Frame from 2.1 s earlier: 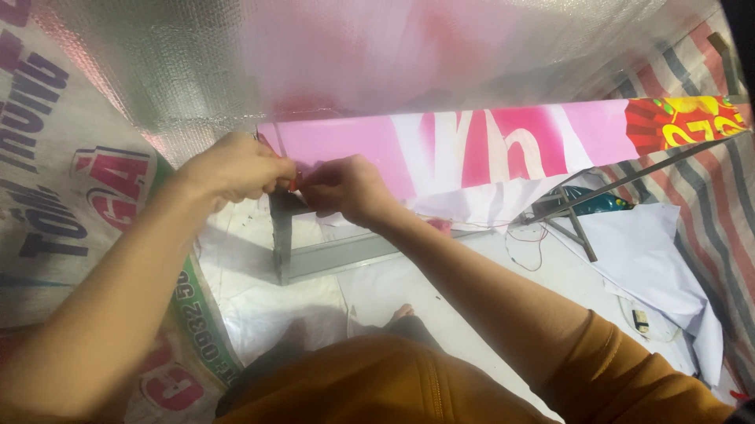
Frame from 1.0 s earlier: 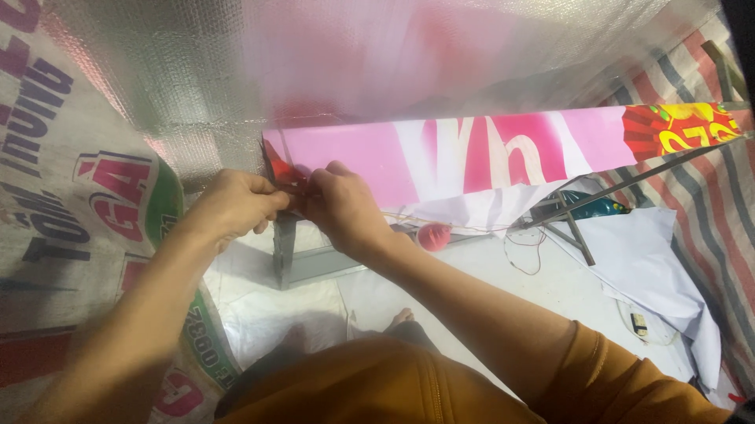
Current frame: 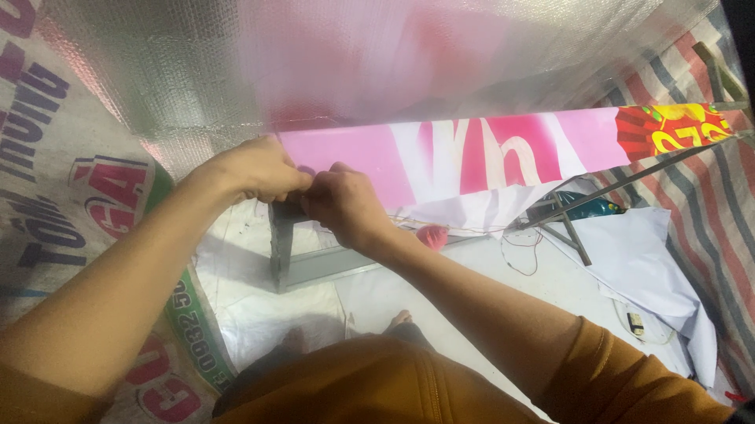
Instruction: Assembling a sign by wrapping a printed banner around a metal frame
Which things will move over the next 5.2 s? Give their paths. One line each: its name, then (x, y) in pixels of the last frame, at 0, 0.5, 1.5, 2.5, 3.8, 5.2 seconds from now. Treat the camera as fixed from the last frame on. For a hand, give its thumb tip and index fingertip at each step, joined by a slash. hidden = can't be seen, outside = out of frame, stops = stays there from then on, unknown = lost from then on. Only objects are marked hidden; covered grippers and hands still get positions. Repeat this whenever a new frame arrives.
left hand: (311, 183)/(291, 196) (297, 190)/(283, 204) (296, 197)/(287, 213) (295, 205)/(296, 201) (301, 208)/(301, 207) (303, 209)/(306, 208)

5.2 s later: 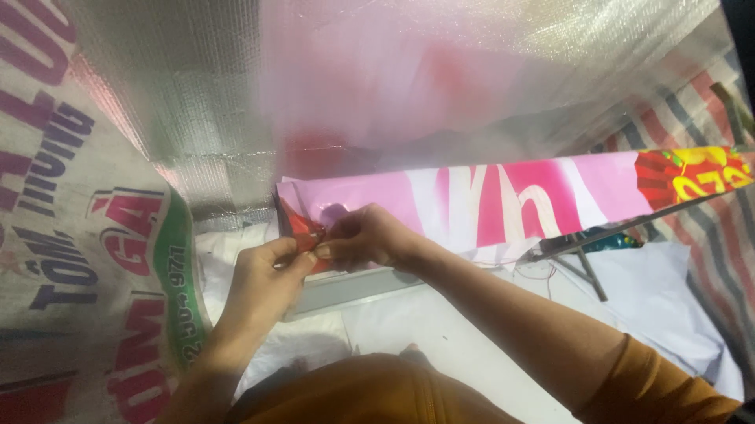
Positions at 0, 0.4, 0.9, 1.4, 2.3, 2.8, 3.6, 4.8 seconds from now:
left hand: (312, 264)/(316, 261) (318, 259)/(318, 262) (321, 253)/(325, 247) (322, 249)/(333, 246) (320, 246)/(330, 251) (310, 223)/(304, 239) (296, 244)/(283, 252) (294, 247)/(281, 256)
right hand: (322, 251)/(326, 248) (323, 250)/(321, 246) (325, 250)/(316, 230) (325, 250)/(316, 233) (325, 249)/(320, 227) (317, 263)/(323, 243) (320, 264)/(319, 268) (316, 261)/(309, 267)

